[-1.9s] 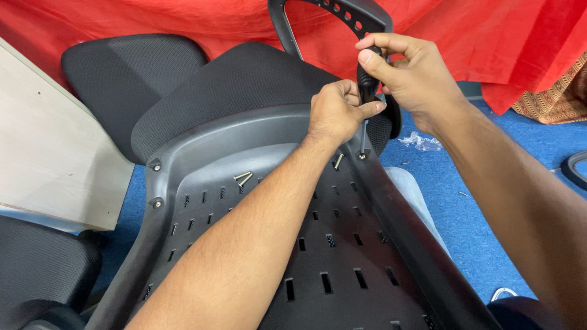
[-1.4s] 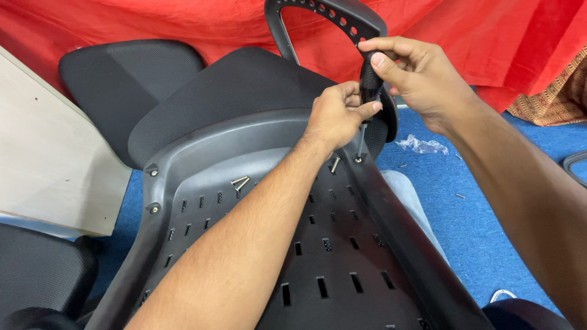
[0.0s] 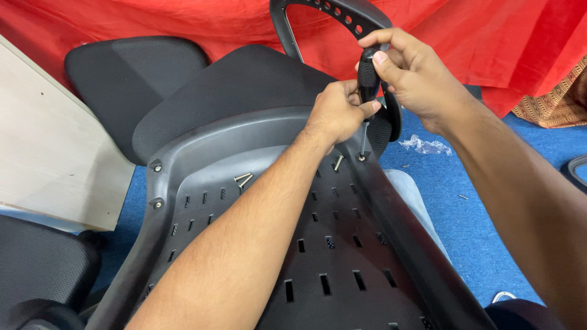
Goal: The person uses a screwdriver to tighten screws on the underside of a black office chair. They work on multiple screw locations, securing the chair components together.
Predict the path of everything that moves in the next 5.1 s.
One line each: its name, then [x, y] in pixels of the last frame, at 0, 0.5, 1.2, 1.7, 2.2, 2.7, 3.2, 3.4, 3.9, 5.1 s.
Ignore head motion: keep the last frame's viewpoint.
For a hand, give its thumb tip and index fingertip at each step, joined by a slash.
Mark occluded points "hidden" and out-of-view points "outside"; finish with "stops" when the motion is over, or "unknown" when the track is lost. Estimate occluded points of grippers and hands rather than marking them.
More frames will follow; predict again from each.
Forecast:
left hand: [379, 107]/[373, 101] [382, 110]/[361, 110] [380, 106]/[375, 101] [378, 108]/[368, 102] [383, 110]/[364, 105] [383, 103]/[369, 93] [388, 105]/[363, 98] [387, 95]/[373, 91] stops
right hand: [374, 57]/[362, 46] [367, 55]/[363, 51] [372, 55]/[364, 48] [369, 57]/[365, 47] [366, 66]/[366, 50] [371, 64]/[363, 44] [362, 67]/[362, 52] [367, 65]/[363, 50] [375, 62]/[368, 46] [363, 66]/[365, 45]

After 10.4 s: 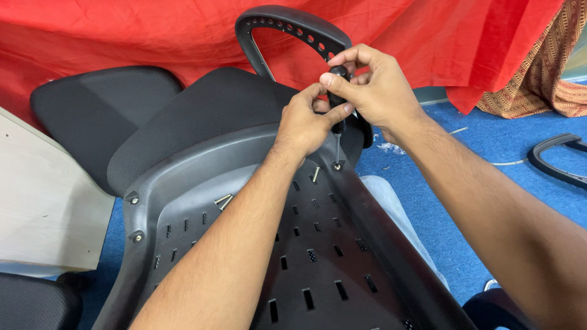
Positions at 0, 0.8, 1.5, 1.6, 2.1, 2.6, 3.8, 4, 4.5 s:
left hand: [353, 108]/[337, 95] [346, 105]/[341, 101] [352, 107]/[336, 104] [353, 107]/[336, 103] [347, 103]/[343, 94] [348, 103]/[335, 96] [347, 100]/[333, 95] stops

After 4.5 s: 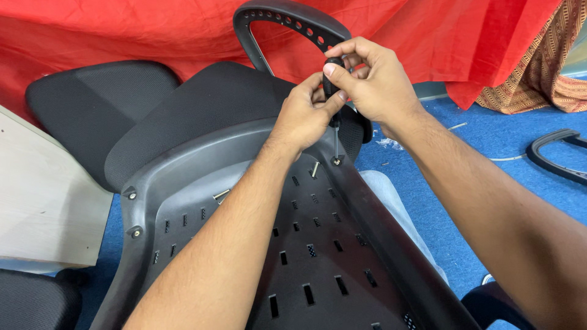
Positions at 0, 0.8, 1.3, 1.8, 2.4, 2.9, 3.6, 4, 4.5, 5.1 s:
left hand: [347, 94]/[341, 82] [351, 96]/[344, 85] [346, 96]/[334, 89] [350, 99]/[329, 91] [345, 90]/[337, 80] [352, 92]/[347, 82] [347, 95]/[339, 87] [350, 90]/[343, 83] [352, 91]/[345, 86] [347, 96]/[335, 82]

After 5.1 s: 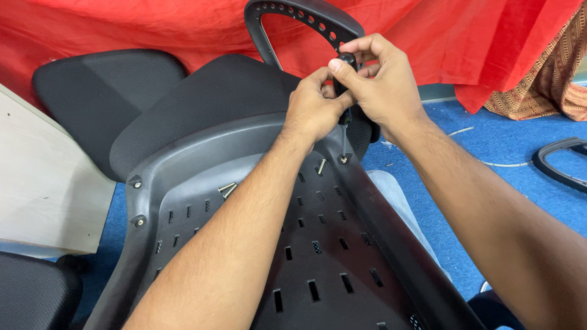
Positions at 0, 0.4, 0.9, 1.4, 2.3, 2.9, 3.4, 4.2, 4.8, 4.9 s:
left hand: [357, 95]/[345, 81] [359, 89]/[353, 86] [362, 94]/[347, 98] [361, 93]/[352, 94] [367, 89]/[358, 80] [364, 91]/[354, 84] [357, 88]/[350, 83] [357, 85]/[351, 86] [360, 87]/[353, 79] [360, 86]/[357, 81]
right hand: [333, 66]/[341, 52] [339, 64]/[338, 55] [342, 63]/[339, 56] [340, 65]/[341, 53] [348, 61]/[347, 52] [340, 65]/[343, 51] stops

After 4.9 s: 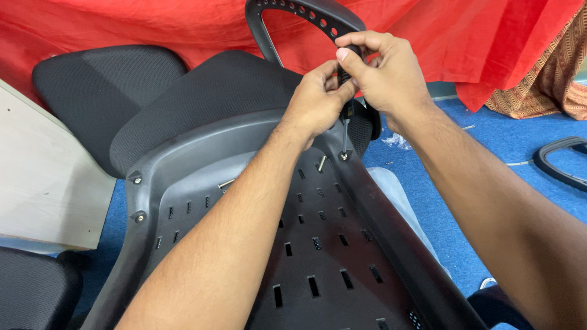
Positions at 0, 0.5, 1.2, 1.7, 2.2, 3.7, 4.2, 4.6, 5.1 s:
left hand: [361, 81]/[357, 76] [361, 81]/[346, 75] [357, 78]/[354, 69] [359, 82]/[345, 72] [360, 80]/[357, 70] [360, 80]/[349, 60] [358, 77]/[349, 59] [357, 82]/[347, 63] [361, 77]/[347, 58]
right hand: [339, 58]/[337, 46] [340, 57]/[340, 47] [343, 57]/[341, 44] [343, 54]/[343, 46] [345, 52]/[342, 43] [338, 55]/[345, 45] [349, 53]/[354, 38] [339, 59]/[353, 45] [347, 53]/[351, 41]

